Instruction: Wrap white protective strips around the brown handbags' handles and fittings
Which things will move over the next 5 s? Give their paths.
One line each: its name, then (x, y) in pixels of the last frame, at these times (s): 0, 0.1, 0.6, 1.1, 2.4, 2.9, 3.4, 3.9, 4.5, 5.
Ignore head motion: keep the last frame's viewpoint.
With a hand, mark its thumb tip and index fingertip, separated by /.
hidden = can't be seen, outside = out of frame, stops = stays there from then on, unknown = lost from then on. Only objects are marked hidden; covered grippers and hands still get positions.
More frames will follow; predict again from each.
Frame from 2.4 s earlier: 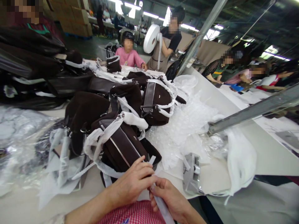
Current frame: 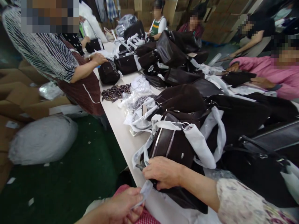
brown handbag with wrapped handles: (172, 146) (172, 144) (170, 146) (171, 145) (173, 145) (172, 146) (176, 150) (190, 157) (188, 155) (185, 157)
white protective strip: (145, 191) (145, 191) (145, 189) (146, 185) (149, 183) (149, 181) (156, 183) (172, 202) (170, 200) (168, 197)
left hand: (147, 195)/(140, 199) (146, 197)/(141, 201) (146, 190)/(142, 196) (147, 186)/(145, 192) (147, 185)/(149, 185) (148, 184)/(149, 183) (158, 185)/(153, 193) (185, 201)/(168, 209) (184, 203)/(167, 206) (175, 198)/(165, 198)
right hand: (156, 188)/(151, 182) (158, 190)/(148, 181) (152, 183)/(149, 180) (152, 182)/(149, 178) (151, 183)/(154, 183) (153, 179)/(150, 178) (165, 179)/(163, 186) (180, 210)/(174, 218) (174, 198)/(167, 203) (183, 216)/(173, 221)

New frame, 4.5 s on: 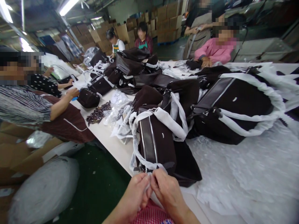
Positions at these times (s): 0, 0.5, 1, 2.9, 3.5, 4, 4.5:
brown handbag with wrapped handles: (156, 139) (156, 141) (155, 141) (151, 141) (149, 142) stops
white protective strip: (149, 179) (149, 178) (146, 181) (145, 179) (140, 174) (140, 177) (138, 180)
left hand: (154, 174)/(149, 185) (151, 174)/(150, 180) (152, 176)/(143, 180) (142, 179)/(143, 186) (142, 175)/(139, 182) (138, 178)/(139, 185) (139, 180)/(140, 188)
right hand: (153, 176)/(152, 183) (165, 187)/(163, 197) (150, 180)/(146, 185) (147, 173)/(147, 183) (144, 180)/(142, 180) (145, 174)/(143, 179) (143, 178)/(138, 179)

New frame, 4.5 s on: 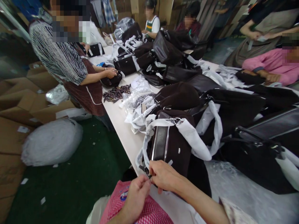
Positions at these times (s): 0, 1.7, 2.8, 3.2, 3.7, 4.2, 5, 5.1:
brown handbag with wrapped handles: (170, 146) (167, 140) (173, 149) (170, 149) (164, 149) stops
white protective strip: (150, 179) (152, 170) (153, 184) stops
piece of clear tape: hidden hidden outside (155, 191) (161, 186) (155, 189) stops
left hand: (152, 180)/(150, 187) (151, 169)/(148, 174) (163, 180)/(152, 178) (155, 181)/(153, 186) stops
right hand: (155, 179)/(150, 178) outside outside (152, 194)/(158, 205) (166, 190)/(163, 192) (154, 190)/(156, 199) stops

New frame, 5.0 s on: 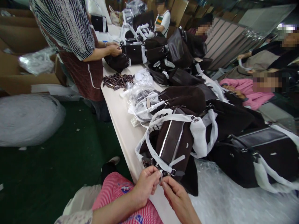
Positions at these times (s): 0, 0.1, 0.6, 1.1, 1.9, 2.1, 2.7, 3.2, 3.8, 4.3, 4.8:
white protective strip: (160, 175) (160, 175) (160, 176) (160, 174) (155, 185) (155, 185) (153, 186) (154, 185) (162, 174) (160, 181) (164, 177)
piece of clear tape: (161, 180) (161, 181) (161, 178) (161, 179) (165, 184) (166, 187) (170, 191) (179, 188) (171, 175) (185, 194) (173, 189)
left hand: (163, 172)/(157, 178) (163, 172)/(158, 178) (163, 171)/(158, 178) (163, 171)/(158, 178) (165, 173)/(157, 175) (167, 173)/(158, 174) (167, 175)/(160, 176) (167, 173)/(160, 175) (166, 174)/(161, 178) (169, 174)/(160, 177) (172, 190)/(169, 184)
right hand: (162, 181)/(160, 190) (162, 183)/(160, 190) (162, 177)/(161, 184) (160, 176)/(162, 187) (172, 185)/(169, 192) (172, 188)/(170, 198) (173, 191)/(172, 201) (180, 191)/(176, 198) (180, 197)/(171, 176) (192, 202)/(192, 211) (178, 190)/(174, 200)

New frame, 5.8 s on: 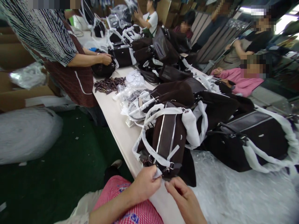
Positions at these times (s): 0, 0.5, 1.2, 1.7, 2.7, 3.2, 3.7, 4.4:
brown handbag with wrapped handles: (170, 137) (167, 139) (167, 138) (166, 139) (164, 141) (160, 140) (160, 138) (159, 137)
white protective strip: (157, 173) (155, 174) (155, 173) (149, 175) (141, 172) (138, 172) (139, 171) (141, 169)
piece of clear tape: (165, 182) (160, 181) (160, 178) (153, 173) hidden hidden hidden hidden
left hand: (158, 179)/(157, 181) (156, 184)/(157, 182) (157, 167)/(157, 176) (151, 169)/(150, 176) (138, 165)/(143, 171) (139, 166)/(138, 169) (140, 163)/(140, 174) (143, 163)/(142, 171)
right hand: (167, 183)/(173, 197) (163, 183)/(167, 195) (162, 178)/(165, 189) (151, 171)/(150, 179) unknown

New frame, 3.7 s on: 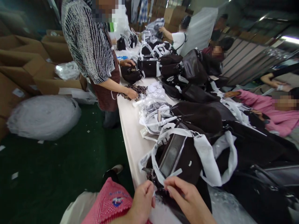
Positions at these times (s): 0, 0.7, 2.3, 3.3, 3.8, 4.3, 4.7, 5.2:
brown handbag with wrapped handles: (181, 162) (181, 160) (179, 164) (182, 159) stops
white protective strip: (154, 192) (155, 190) (151, 192) hidden hidden hidden (153, 189) (152, 181)
left hand: (156, 183)/(153, 195) (158, 183)/(156, 192) (149, 187)/(152, 190) (155, 199)/(158, 196) (157, 201)/(158, 196) (152, 197)/(156, 195) (150, 191)/(153, 190) (152, 187)/(153, 191)
right hand: (166, 185)/(161, 189) (156, 180)/(156, 180) (151, 213)/(151, 223) (142, 189)/(143, 186) (131, 171)/(134, 172) (151, 185)/(146, 182) (152, 179)/(147, 180) (149, 175)/(146, 176)

